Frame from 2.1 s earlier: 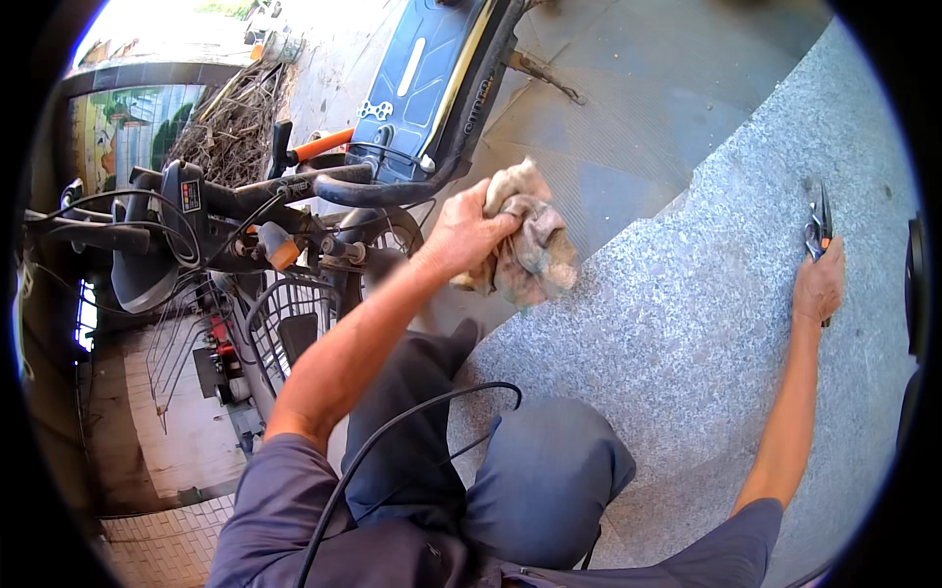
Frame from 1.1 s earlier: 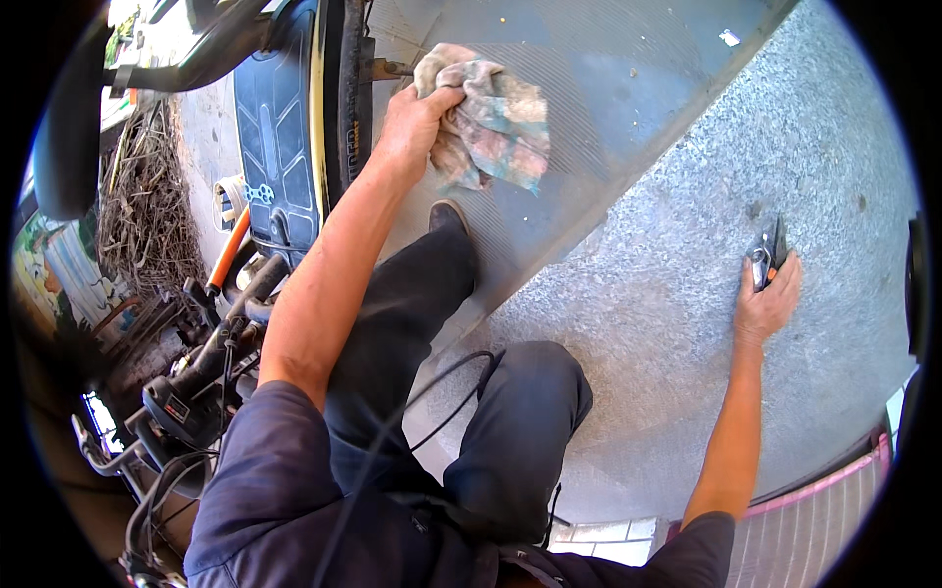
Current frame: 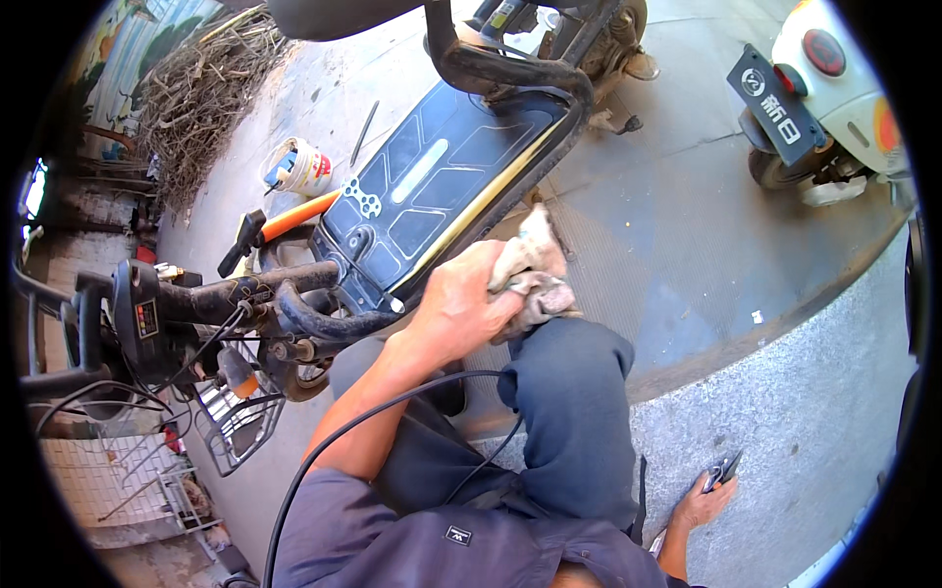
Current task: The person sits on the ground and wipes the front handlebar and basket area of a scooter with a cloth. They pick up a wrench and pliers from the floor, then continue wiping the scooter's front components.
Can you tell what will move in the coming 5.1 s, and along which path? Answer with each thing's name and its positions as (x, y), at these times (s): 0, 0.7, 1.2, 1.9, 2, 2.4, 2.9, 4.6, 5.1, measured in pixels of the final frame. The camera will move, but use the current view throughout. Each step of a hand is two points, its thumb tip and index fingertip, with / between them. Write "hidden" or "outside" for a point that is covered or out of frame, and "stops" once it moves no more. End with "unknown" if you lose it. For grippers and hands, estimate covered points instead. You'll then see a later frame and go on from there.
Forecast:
dirty cloth rag: (536, 275) (414, 367) (409, 375) (436, 351) (436, 351) (418, 358) (371, 405) (417, 271) (399, 289)
pliers and wrench bunch: (723, 470) (732, 452) (715, 442) (715, 449) (711, 449) (703, 452) (623, 527) stops
left hand: (516, 289)/(512, 260) (399, 364)/(384, 341) (400, 379)/(386, 361) (429, 364)/(416, 344) (429, 361)/(416, 342) (410, 370)/(398, 342) (341, 399)/(330, 366) unknown
right hand: (709, 475)/(738, 478) (720, 451)/(747, 456) (704, 448)/(734, 437) (698, 472)/(723, 453) (693, 474)/(719, 456) (685, 456)/(722, 441) (415, 409)/(407, 343) (399, 243)/(412, 206) (388, 267)/(399, 228)

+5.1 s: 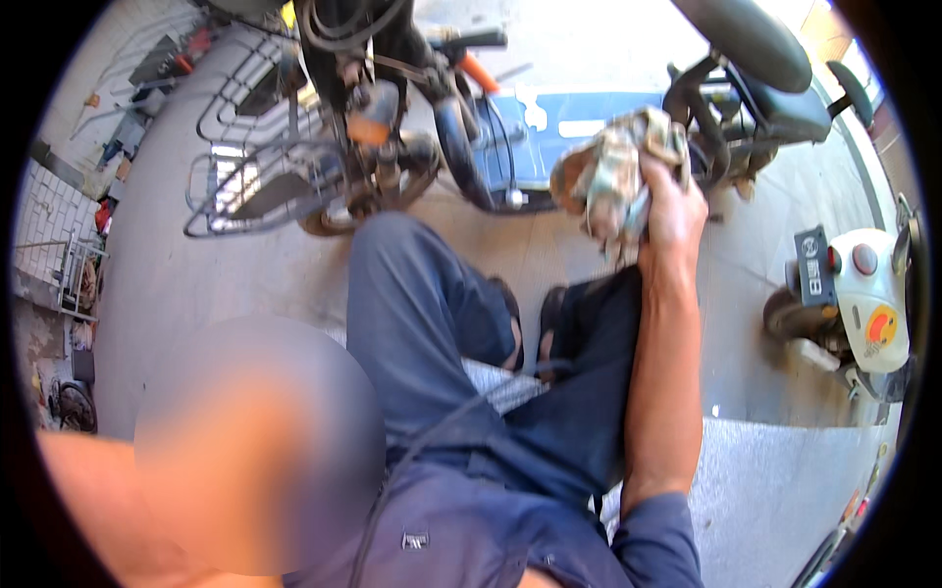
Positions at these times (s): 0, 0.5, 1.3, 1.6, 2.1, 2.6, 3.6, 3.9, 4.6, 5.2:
dirty cloth rag: (618, 173) (608, 190) (590, 174) (587, 173) (569, 165) (522, 173) (522, 167) (542, 159) (492, 52) (486, 69)
scooter front with wire basket: (265, 169) (265, 169) (270, 168) (265, 153) (263, 139) (273, 137) (274, 134) (277, 137) hidden hidden
left hand: outside (245, 460)/(306, 359) (221, 108)/(249, 130) (214, 97)/(243, 115) (222, 83)/(242, 98) (226, 61)/(247, 81) (227, 83)/(237, 90) (231, 103)/(222, 95) (242, 99)/(221, 93) (241, 86)/(217, 80)
right hand: (647, 153)/(650, 143) (642, 171)/(648, 157) (624, 151)/(627, 141) (629, 153)/(627, 141) (609, 144)/(609, 132) (553, 152)/(554, 136) (558, 144)/(565, 126) (582, 135)/(590, 114) (489, 33)/(514, 17) (463, 36)/(484, 29)

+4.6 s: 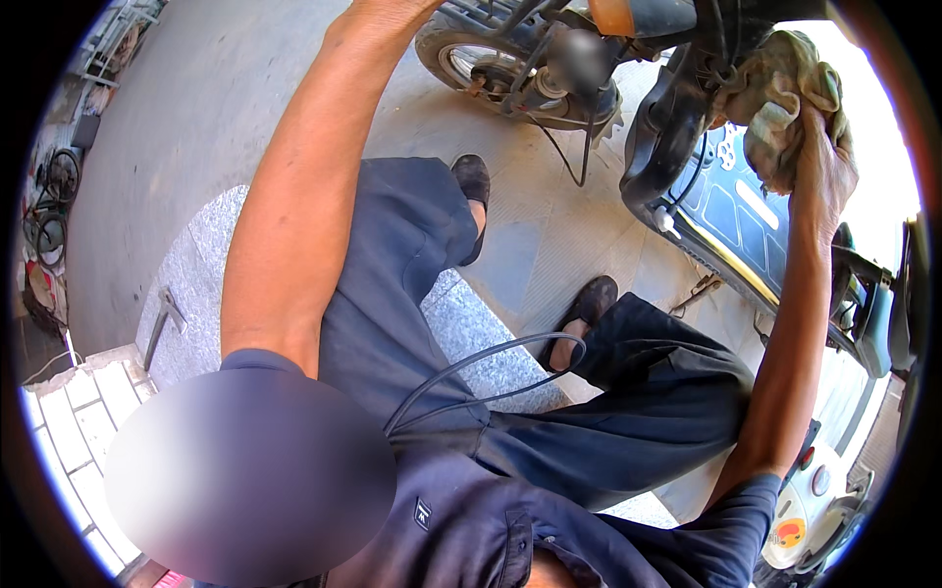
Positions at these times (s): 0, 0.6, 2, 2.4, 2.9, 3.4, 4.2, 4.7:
dirty cloth rag: (780, 103) (750, 98) (712, 166) (678, 131) (665, 122) (663, 151) (686, 88) (678, 89)
left hand: outside outside outside outside outside (556, 89)/(540, 32) (672, 104)/(692, 46) (658, 110)/(679, 63)
right hand: (804, 98)/(819, 99) (765, 56)/(774, 62) (729, 152)/(729, 146) (682, 124)/(698, 105) (683, 77)/(712, 95) (679, 115)/(677, 113) (701, 159)/(683, 167) (685, 186)/(669, 185)

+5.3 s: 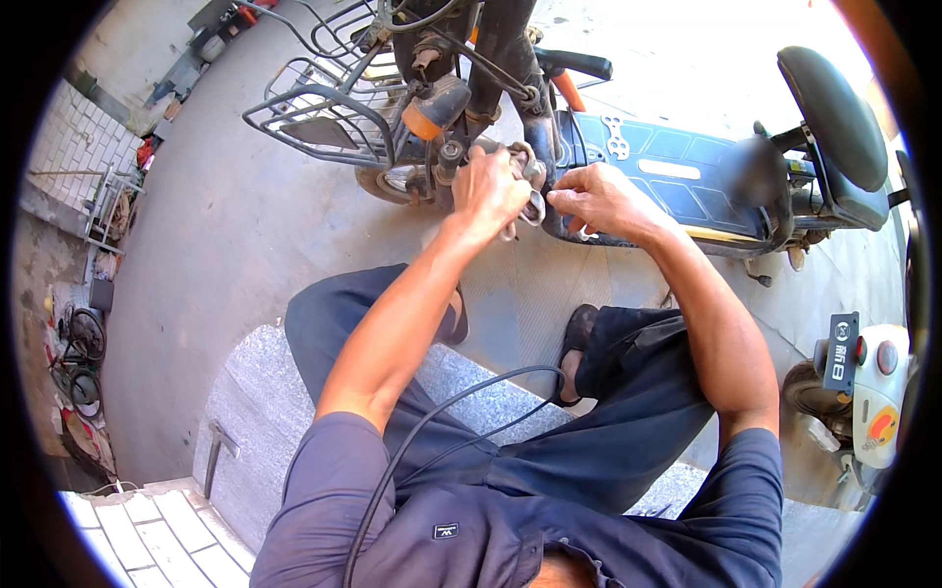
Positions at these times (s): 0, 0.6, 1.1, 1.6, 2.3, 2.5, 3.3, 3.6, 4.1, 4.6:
dirty cloth rag: (518, 179) (509, 156) (556, 152) (510, 109) (463, 131) (499, 97) (517, 142) (505, 102) (533, 105) (493, 93)
left hand: (515, 178)/(508, 168) (506, 161)/(479, 132) (470, 147)/(455, 142) (455, 115)/(440, 104) (454, 131)/(409, 114) (452, 130)/(396, 114) (426, 125)/(449, 113) (463, 123)/(453, 105) (469, 122)/(432, 97) (469, 128)/(432, 100)
right hand: (557, 192)/(562, 202) (547, 181)/(556, 177) (549, 140)/(552, 133) (510, 122)/(511, 70) (478, 145)/(453, 100) (498, 109)/(495, 60) (518, 128)/(515, 89) (513, 106)/(493, 52) (546, 110)/(522, 80) (519, 107)/(489, 71)

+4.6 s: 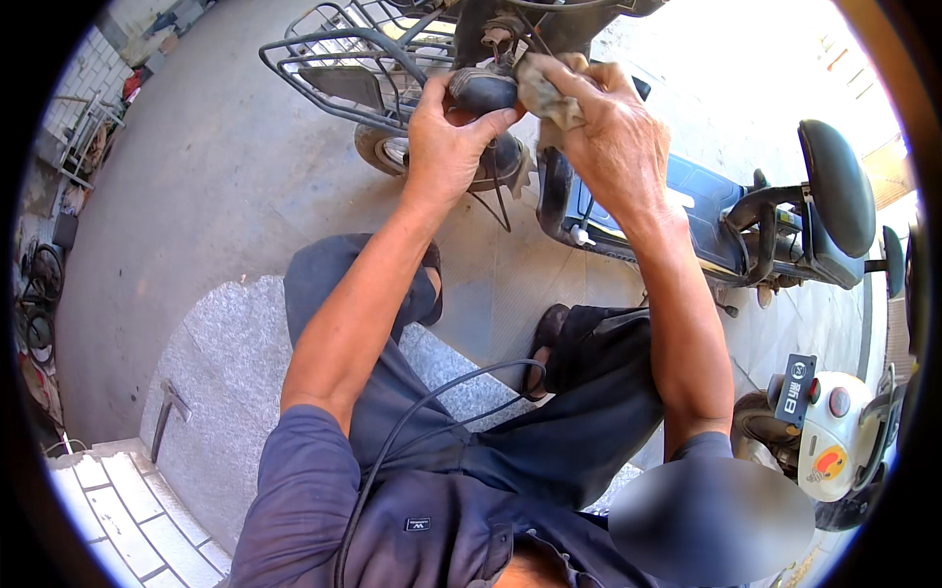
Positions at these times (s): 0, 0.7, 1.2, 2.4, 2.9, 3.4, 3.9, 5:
dirty cloth rag: (551, 91) (545, 117) (546, 166) (609, 221) (610, 226) (617, 207) (638, 190) (559, 136)
left hand: (514, 117)/(477, 80) (501, 111)/(483, 82) (504, 112)/(484, 85) (468, 134)/(460, 120) (486, 144)/(483, 134) (459, 152)/(459, 145) (488, 131)/(490, 123) (472, 74)/(503, 84)
right hand: (573, 111)/(553, 69) (544, 93)/(522, 58) (538, 92)/(525, 71) (606, 131)/(603, 123) (618, 149)/(612, 134) (635, 153)/(620, 132) (671, 140)/(672, 114) (578, 110)/(586, 76)

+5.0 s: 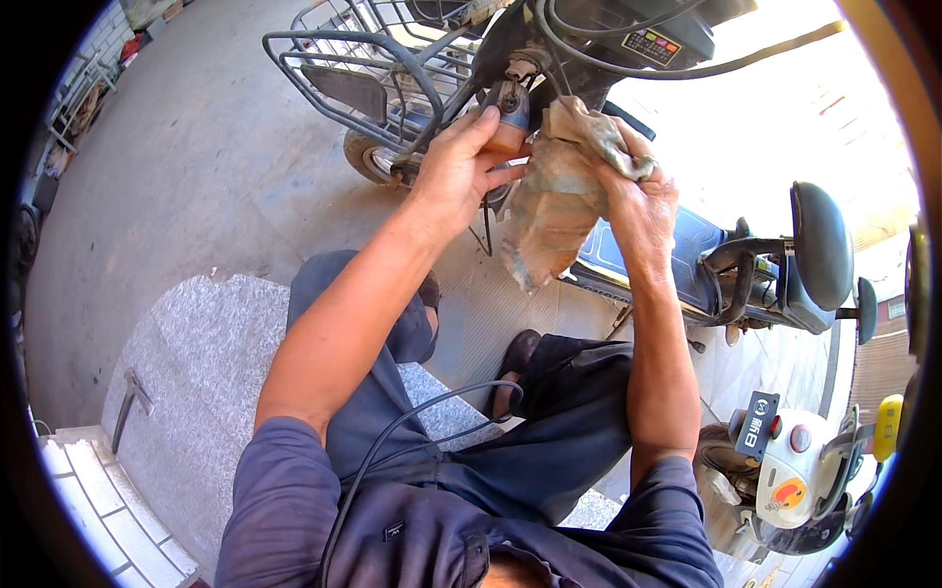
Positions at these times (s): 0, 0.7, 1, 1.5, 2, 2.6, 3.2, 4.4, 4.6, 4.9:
dirty cloth rag: (565, 179) (519, 176) (523, 176) (553, 178) (573, 171) (514, 180) (521, 75) (606, 126) (632, 128) (595, 130)
orange and black turn signal: (505, 121) (485, 133) (486, 134) (497, 133) (499, 124) stops
left hand: (489, 103)/(515, 117) (479, 98)/(480, 147) (482, 96)/(479, 143) (477, 99)/(491, 137) (458, 120)/(482, 164) (509, 203)/(487, 153) (544, 100)/(523, 64) (612, 161)/(602, 146) (618, 206)/(618, 134) (500, 85)/(482, 53)
right hand: (589, 156)/(601, 123) (520, 136)/(526, 109) (524, 140)/(532, 113) (566, 131)/(570, 103) (595, 139)/(616, 118) (533, 168)/(510, 145) (564, 175)/(559, 168) (619, 192)/(579, 149) (636, 140)/(611, 132) (622, 103)/(639, 109)

